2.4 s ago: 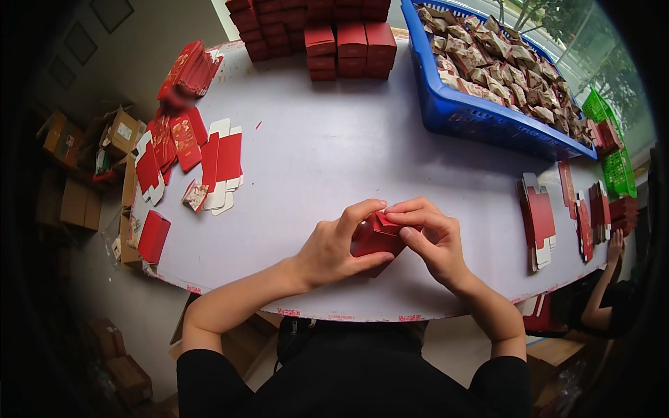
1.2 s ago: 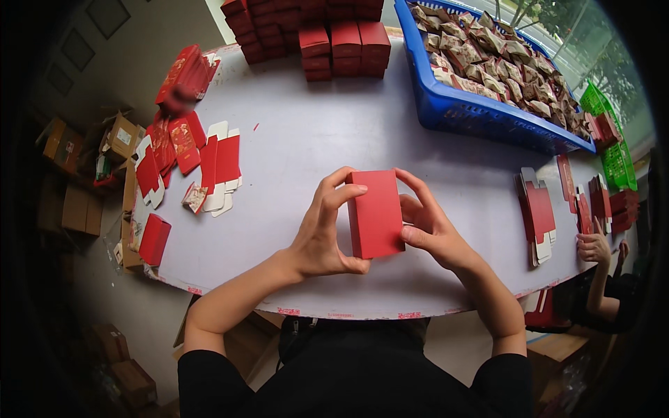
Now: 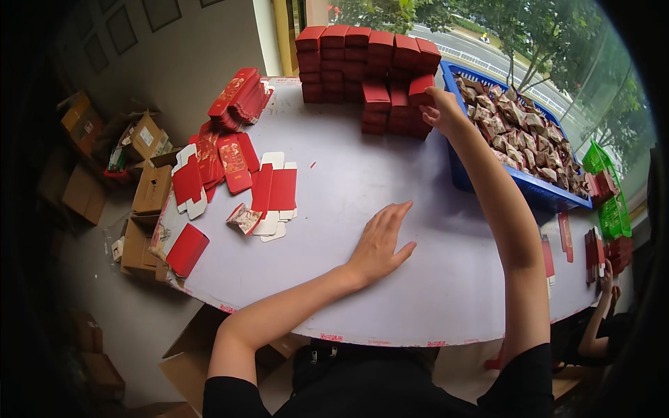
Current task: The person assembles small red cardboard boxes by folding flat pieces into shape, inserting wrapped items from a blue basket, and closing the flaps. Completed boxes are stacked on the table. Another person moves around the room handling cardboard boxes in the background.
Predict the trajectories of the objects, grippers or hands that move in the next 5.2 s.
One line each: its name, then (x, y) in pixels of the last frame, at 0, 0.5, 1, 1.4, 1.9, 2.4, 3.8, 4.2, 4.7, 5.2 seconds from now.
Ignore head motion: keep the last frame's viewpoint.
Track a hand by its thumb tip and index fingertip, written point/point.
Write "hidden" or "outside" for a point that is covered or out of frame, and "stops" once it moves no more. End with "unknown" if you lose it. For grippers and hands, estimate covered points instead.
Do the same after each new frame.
red cardboard box: (548, 257) (548, 257) (540, 256) (544, 249) (425, 261) (419, 247) (438, 281) (435, 284) (432, 273) (439, 237)
left hand: (411, 245)/(408, 203) (412, 247)/(412, 207) (417, 258)/(422, 219) (417, 261)/(423, 220) (425, 279)/(418, 227) (422, 289)/(408, 234) (427, 292)/(416, 237) (428, 292)/(418, 236) (423, 272)/(407, 224) (420, 259)/(407, 215)
right hand: (424, 87)/(429, 90) (430, 166)/(428, 141) (527, 270)/(545, 258) (532, 261)/(553, 241) (420, 278)/(431, 244) (412, 288)/(420, 261) (443, 260)/(442, 250) (445, 261)/(440, 255) (434, 268)/(425, 238) (438, 264)/(446, 219)

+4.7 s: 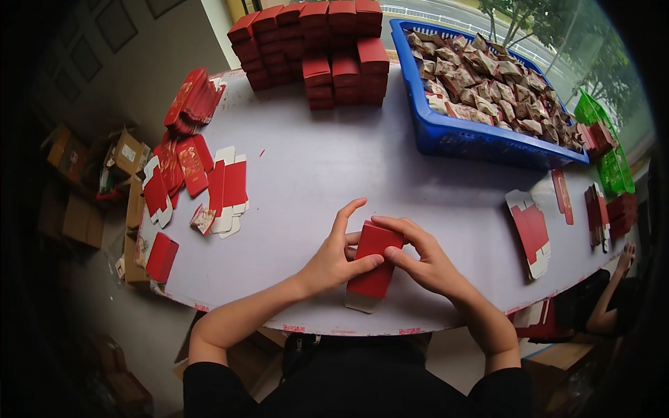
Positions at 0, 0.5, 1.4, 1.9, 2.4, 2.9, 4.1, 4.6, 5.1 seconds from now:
red cardboard box: (374, 261) (373, 217) (373, 219) (363, 219) (360, 232) (370, 240) (368, 220) (353, 215) (355, 219)
wrapped snack packet: hidden hidden hidden hidden (439, 90) (478, 74) (486, 86) (349, 191) hidden
left hand: (379, 256)/(361, 202) (370, 243)/(359, 193) (369, 228)/(364, 206) (359, 219)/(361, 198) (362, 227)/(367, 212) (379, 243)/(378, 212) (378, 241)/(363, 205) (372, 234)/(352, 196) (369, 235)/(353, 197)
right hand: (391, 251)/(378, 217) (393, 245)/(404, 192) (380, 259)/(391, 206) (459, 93)/(469, 71) (448, 106)/(446, 107) (478, 75)/(479, 54) (492, 94)/(499, 76) (362, 206)/(365, 190) (410, 157)/(404, 142)

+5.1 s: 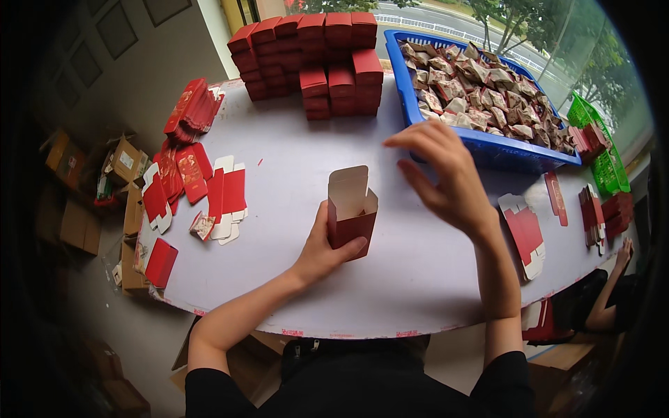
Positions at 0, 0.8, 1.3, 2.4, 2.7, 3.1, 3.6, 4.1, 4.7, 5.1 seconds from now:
red cardboard box: (352, 225) (365, 235) (353, 233) (343, 229) (345, 228) (379, 271) (379, 268) (378, 270) (365, 245) (341, 208)
wrapped snack packet: hidden (488, 98) (350, 174) hidden hidden hidden hidden hidden hidden hidden
left hand: (366, 240)/(351, 204) (376, 249)/(366, 213) (366, 244)/(351, 204) (358, 228)/(326, 181) (359, 231)/(340, 194) (385, 287)/(380, 248) (381, 280)/(364, 232) (385, 285)/(370, 232) (372, 247)/(348, 195) (320, 193)/(326, 179)
right hand: (405, 164)/(399, 149) (480, 98)/(491, 81) (348, 194)/(358, 152) (350, 203)/(350, 193) (380, 186)/(378, 154) (392, 247)/(365, 231) (393, 254)/(370, 230) (396, 255)/(373, 232) (379, 272)/(389, 196) (362, 236)/(342, 211)

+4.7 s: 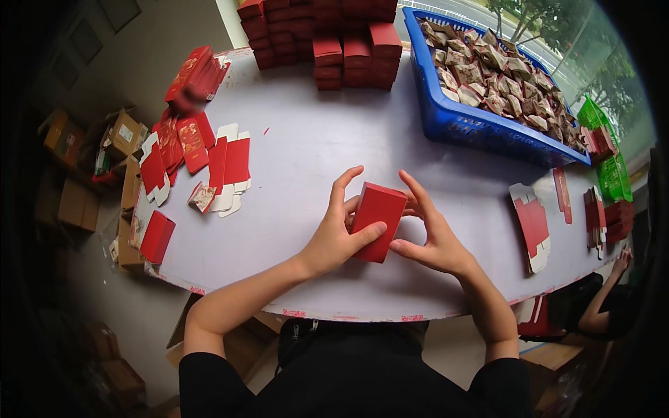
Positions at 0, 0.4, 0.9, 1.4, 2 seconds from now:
red cardboard box: (376, 223) (352, 182) (355, 42) (355, 32) (352, 36)
left hand: (382, 225)/(358, 169) (328, 165)/(334, 151) (312, 149)/(330, 148) (317, 149)/(333, 148) (324, 154)/(339, 154)
right hand: (388, 252)/(402, 172) (371, 213)/(352, 185) (366, 57)/(356, 32) (360, 53)/(358, 36) (487, 210)/(500, 185)

